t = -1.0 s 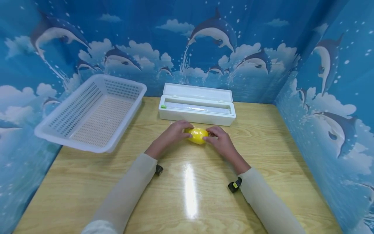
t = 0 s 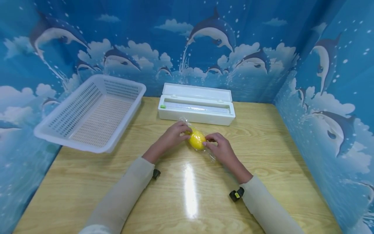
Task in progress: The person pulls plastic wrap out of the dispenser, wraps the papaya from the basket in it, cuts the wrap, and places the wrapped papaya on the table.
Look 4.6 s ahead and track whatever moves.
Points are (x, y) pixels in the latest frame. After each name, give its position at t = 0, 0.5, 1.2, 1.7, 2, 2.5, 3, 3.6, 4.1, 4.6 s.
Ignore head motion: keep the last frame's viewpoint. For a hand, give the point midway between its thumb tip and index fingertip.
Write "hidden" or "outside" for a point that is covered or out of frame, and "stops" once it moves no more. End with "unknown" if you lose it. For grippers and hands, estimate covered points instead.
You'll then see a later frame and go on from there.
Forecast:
left hand: (191, 135) (191, 135) (192, 138) (193, 140) (192, 139) (191, 139) (191, 143) (191, 149) (192, 146) (194, 143)
right hand: (203, 141) (202, 141) (201, 141) (201, 146) (200, 150) (196, 152) (197, 149) (198, 146) (196, 146) (197, 140)

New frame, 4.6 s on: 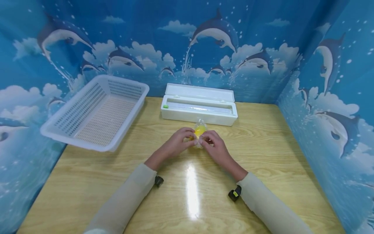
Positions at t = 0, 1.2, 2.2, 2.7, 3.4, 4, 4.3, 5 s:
left hand: (196, 142) (197, 133) (197, 137) (196, 136) (197, 141) stops

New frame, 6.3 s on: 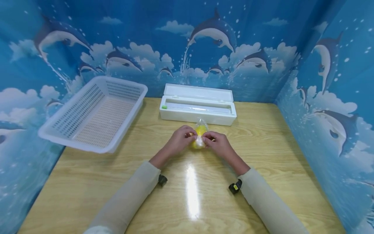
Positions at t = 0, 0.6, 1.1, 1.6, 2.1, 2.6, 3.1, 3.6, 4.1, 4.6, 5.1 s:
right hand: (202, 138) (203, 135) (203, 135) (204, 136) (204, 137) (205, 138) (204, 139) (202, 143) (200, 151) (198, 152) (199, 148)

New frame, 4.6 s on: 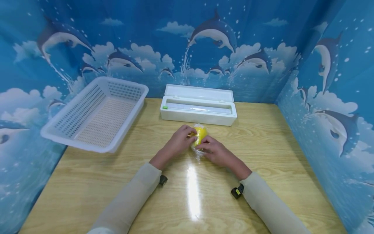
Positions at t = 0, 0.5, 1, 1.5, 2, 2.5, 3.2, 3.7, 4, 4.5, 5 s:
left hand: (196, 136) (196, 137) (199, 142) (199, 145) (198, 143) (198, 143) (197, 142) (198, 140) (198, 140) (197, 140) (197, 145)
right hand: (198, 152) (199, 148) (201, 143) stops

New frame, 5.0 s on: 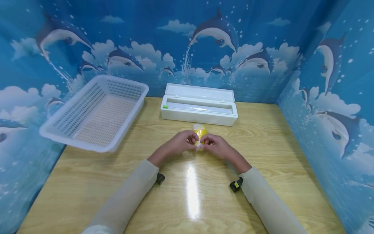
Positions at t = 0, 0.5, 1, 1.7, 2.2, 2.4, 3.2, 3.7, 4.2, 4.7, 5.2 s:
yellow papaya in clear plastic wrap: (199, 136) (199, 136) (199, 136) (199, 136) (198, 136) (197, 137) (195, 136) (192, 136) stops
left hand: (197, 145) (197, 145) (196, 145) (196, 144) (195, 139) (193, 138) (187, 136) (186, 133) (187, 131) stops
right hand: (200, 145) (200, 145) (200, 146) (200, 144) (198, 142) (200, 137) (200, 131) (199, 130) (196, 130) stops

